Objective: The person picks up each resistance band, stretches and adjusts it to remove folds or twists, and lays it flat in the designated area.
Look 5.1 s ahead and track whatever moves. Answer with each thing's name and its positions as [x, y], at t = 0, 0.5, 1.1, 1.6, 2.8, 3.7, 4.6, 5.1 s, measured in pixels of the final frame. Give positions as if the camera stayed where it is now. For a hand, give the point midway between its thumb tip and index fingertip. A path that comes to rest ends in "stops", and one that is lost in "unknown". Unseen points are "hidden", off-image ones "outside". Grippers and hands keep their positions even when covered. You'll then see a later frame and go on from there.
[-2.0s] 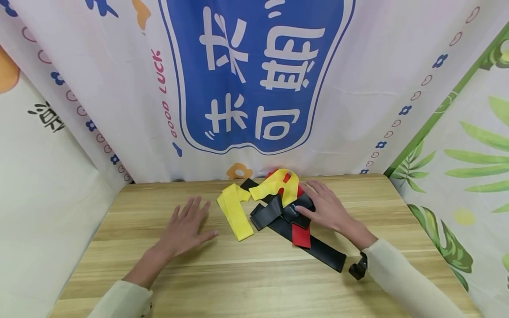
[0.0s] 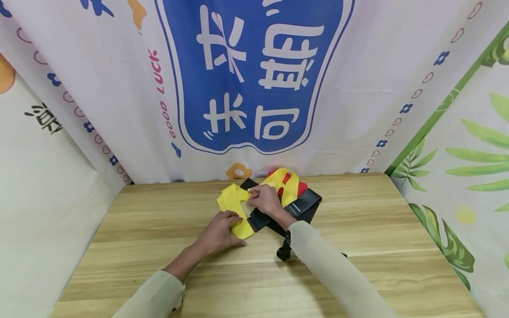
yellow resistance band: [229, 201] [229, 201] [229, 200] [229, 201] [231, 208] [220, 201] [216, 203] [211, 207]
left hand: [237, 231] [236, 231] [229, 225] [222, 219] [199, 203] [177, 219] [171, 222] [166, 230]
right hand: [241, 197] [239, 198] [238, 195] [238, 193] [247, 186] [254, 177] [251, 172] [244, 170]

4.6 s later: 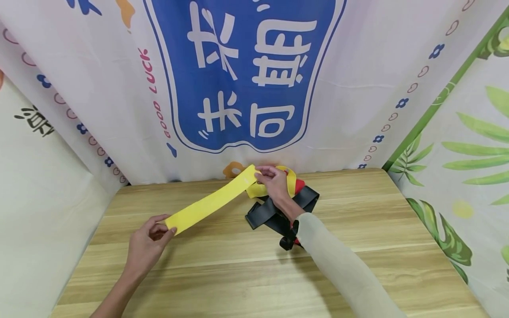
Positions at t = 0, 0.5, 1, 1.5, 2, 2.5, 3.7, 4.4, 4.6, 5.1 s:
yellow resistance band: [212, 202] [206, 208] [198, 214] [187, 223] [179, 233] [178, 243] [172, 256] [175, 256] stops
left hand: [167, 223] [162, 231] [157, 247] [151, 262] [151, 282] [153, 298] [155, 312] [150, 317] [149, 314] [154, 280]
right hand: [248, 171] [241, 169] [226, 170] [211, 173] [195, 182] [184, 191] [182, 204] [184, 204] [186, 203] [190, 196]

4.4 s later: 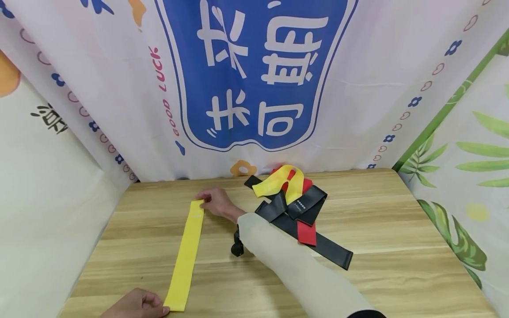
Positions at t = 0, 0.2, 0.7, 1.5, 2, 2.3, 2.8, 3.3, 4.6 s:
left hand: [158, 312] [157, 309] [162, 276] [196, 238] [206, 215] [211, 203] [224, 208] [235, 214] [249, 218]
right hand: [192, 202] [193, 201] [198, 194] [225, 188] [249, 196] [258, 203] [265, 197] [262, 182] [246, 178]

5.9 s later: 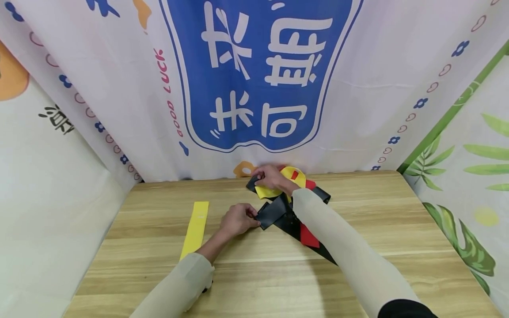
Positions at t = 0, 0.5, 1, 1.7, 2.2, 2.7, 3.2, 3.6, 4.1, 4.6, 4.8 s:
black resistance band: [279, 202] [281, 201] [278, 201] [270, 204] [261, 203] [260, 201] [260, 202] [260, 203] [255, 201] [251, 199] [255, 197]
left hand: [251, 221] [250, 217] [244, 213] [233, 225] [229, 229] [226, 227] [226, 228] [228, 227] [220, 222] stops
right hand: [246, 180] [248, 179] [251, 174] [256, 165] [255, 162] [257, 160] [257, 161] [258, 162] [258, 160] [262, 155] [267, 154]

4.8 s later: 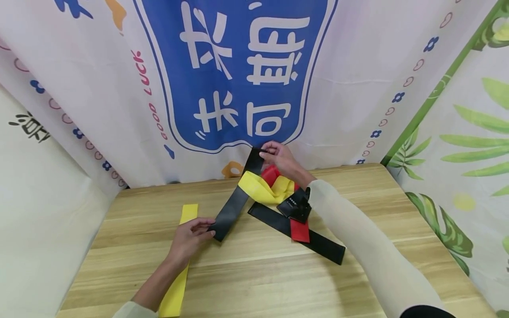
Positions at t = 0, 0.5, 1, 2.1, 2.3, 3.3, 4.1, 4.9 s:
black resistance band: [239, 196] [246, 192] [241, 197] [210, 227] [205, 235] [202, 251] stops
left hand: [209, 227] [214, 226] [209, 233] [190, 273] [187, 280] [185, 296] [188, 305] [193, 281]
right hand: [254, 153] [262, 149] [253, 153] [216, 176] [212, 182] [203, 199] [204, 202] [210, 196]

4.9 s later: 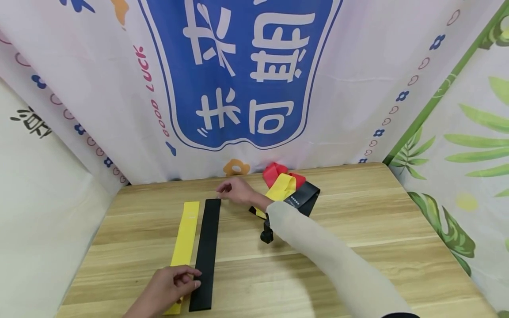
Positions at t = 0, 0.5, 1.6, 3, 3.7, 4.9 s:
yellow resistance band: [281, 187] [281, 187] [281, 187] [281, 187] [280, 183] [273, 194]
left hand: [194, 279] [208, 251] [227, 214] [247, 205] [256, 207] [263, 208]
right hand: [211, 194] [228, 190] [262, 199] [263, 205] [263, 201] [266, 178]

